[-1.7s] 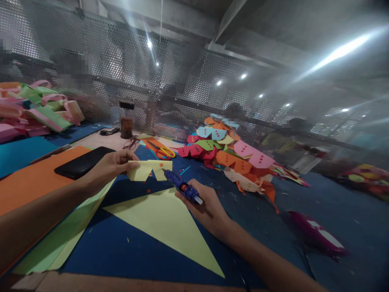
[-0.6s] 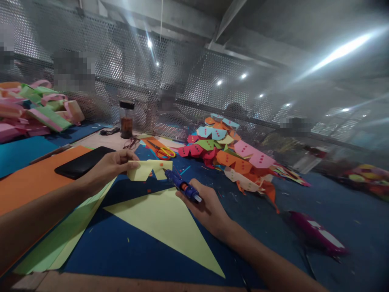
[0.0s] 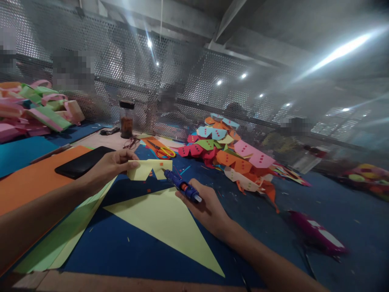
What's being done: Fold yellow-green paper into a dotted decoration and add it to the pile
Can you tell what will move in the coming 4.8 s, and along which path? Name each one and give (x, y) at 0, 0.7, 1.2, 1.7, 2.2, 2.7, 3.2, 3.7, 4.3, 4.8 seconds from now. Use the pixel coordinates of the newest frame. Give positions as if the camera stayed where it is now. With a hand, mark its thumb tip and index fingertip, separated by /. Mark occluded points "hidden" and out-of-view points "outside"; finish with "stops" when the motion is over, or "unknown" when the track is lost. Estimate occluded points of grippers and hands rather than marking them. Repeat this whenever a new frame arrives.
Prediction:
yellow-green notched paper decoration: (150, 167) (145, 160) (144, 157) (144, 158) (145, 158) (145, 160) (148, 165) stops
blue hot glue gun: (183, 187) (187, 182) (173, 190) (171, 190) (173, 189) (183, 188) (180, 189) stops
left hand: (146, 164)/(138, 163) (139, 158)/(133, 157) (137, 157)/(131, 155) (138, 157)/(132, 155) (137, 157)/(131, 155) (138, 159)/(133, 157) (141, 163)/(135, 161) (143, 163)/(136, 162) stops
right hand: (178, 192)/(193, 200) (176, 191)/(184, 197) (164, 204)/(175, 210) (165, 205)/(175, 210) (166, 202)/(175, 209) (174, 196)/(185, 203) (186, 200)/(182, 195) (191, 203)/(181, 192) stops

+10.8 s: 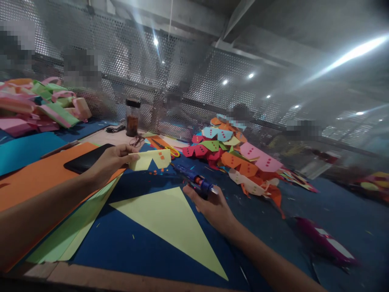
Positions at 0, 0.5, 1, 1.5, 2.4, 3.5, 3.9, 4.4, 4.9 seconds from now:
yellow-green notched paper decoration: (151, 157) (143, 145) (144, 147) (144, 148) (149, 155) (154, 161) stops
blue hot glue gun: (196, 180) (178, 170) (175, 169) (174, 170) (195, 183) (191, 189) stops
left hand: (144, 156)/(138, 155) (135, 144)/(127, 146) (136, 145)/(130, 148) (137, 145)/(130, 149) (141, 153)/(135, 152) (148, 160)/(142, 157) stops
right hand: (184, 186)/(191, 194) (171, 177)/(179, 184) (169, 178)/(178, 185) (168, 178)/(177, 184) (182, 190)/(186, 198) (188, 200)/(190, 198) stops

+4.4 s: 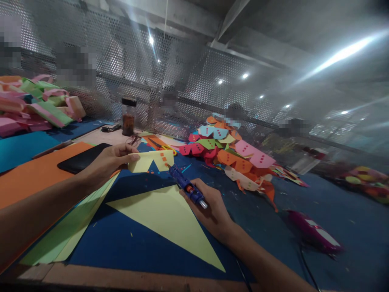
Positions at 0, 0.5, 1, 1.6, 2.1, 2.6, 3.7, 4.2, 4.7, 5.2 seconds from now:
yellow-green notched paper decoration: (152, 158) (152, 159) (152, 158) (152, 158) (152, 158) (153, 158) (156, 159) (160, 161) (160, 162) (162, 166)
blue hot glue gun: (188, 186) (187, 186) (188, 186) (187, 187) (188, 187) (187, 187) (182, 195) (171, 191) (167, 188) (165, 189)
left hand: (144, 157)/(138, 155) (145, 157)/(139, 156) (145, 156)/(139, 156) (145, 156)/(139, 156) (145, 157)/(139, 156) (145, 157)/(139, 156) (145, 161)/(140, 158) (146, 164)/(141, 159) (148, 166)/(142, 161) (149, 169)/(144, 163)
right hand: (187, 196)/(187, 195) (187, 197)/(187, 195) (187, 196)/(186, 194) (186, 196)/(186, 194) (187, 197)/(186, 194) (187, 197)/(186, 194) (182, 201)/(179, 196) (175, 201)/(170, 195) stops

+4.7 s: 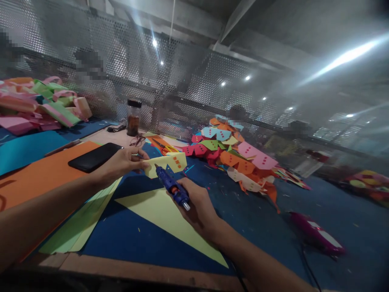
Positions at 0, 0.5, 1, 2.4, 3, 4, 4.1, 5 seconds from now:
yellow-green notched paper decoration: (166, 162) (168, 166) (168, 166) (168, 166) (168, 165) (165, 161) (164, 158) (147, 139)
blue hot glue gun: (173, 187) (170, 188) (171, 187) (171, 187) (171, 187) (181, 178) (182, 178) (176, 175)
left hand: (154, 165)/(148, 161) (156, 168)/(150, 162) (155, 166)/(150, 163) (155, 167)/(150, 164) (155, 168)/(150, 163) (153, 164)/(148, 160) (152, 160)/(146, 158) (138, 145)/(132, 142)
right hand: (176, 197)/(174, 194) (178, 199)/(174, 195) (178, 199)/(174, 195) (178, 200)/(180, 198) (178, 200)/(180, 198) unknown

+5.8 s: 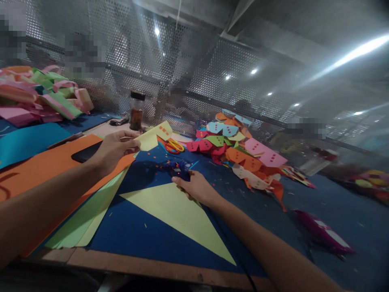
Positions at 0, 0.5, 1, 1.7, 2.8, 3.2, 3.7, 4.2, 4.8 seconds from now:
yellow-green notched paper decoration: (155, 135) (156, 135) (159, 142) (170, 154) stops
blue hot glue gun: (180, 170) (181, 168) (180, 172) (179, 179) stops
left hand: (144, 141)/(138, 138) (145, 142)/(138, 138) (148, 148)/(142, 142) (158, 158)/(152, 152) stops

